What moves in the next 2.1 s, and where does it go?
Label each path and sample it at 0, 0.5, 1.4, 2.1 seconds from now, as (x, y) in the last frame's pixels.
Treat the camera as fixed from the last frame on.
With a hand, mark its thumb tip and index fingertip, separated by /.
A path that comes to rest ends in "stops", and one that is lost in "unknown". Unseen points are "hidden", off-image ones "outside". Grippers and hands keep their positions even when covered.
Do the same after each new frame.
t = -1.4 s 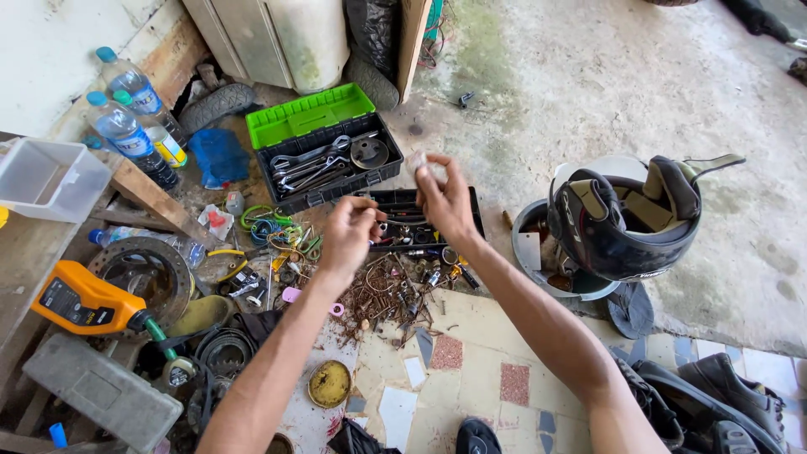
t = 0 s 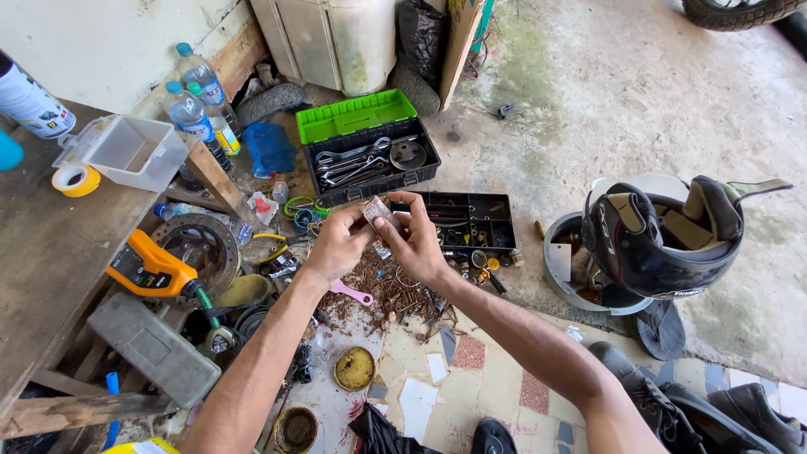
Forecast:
small clear plastic case: (376, 211) (386, 179) (369, 234) (343, 252)
thin metal tool: hidden hidden (336, 230) (309, 250)
left hand: (380, 226)/(387, 216) (378, 223)/(384, 208) (333, 233)/(342, 233) (304, 252)/(304, 252)
right hand: (378, 225)/(387, 197) (386, 189)/(398, 171) (375, 236)/(378, 234) (343, 270)/(348, 266)

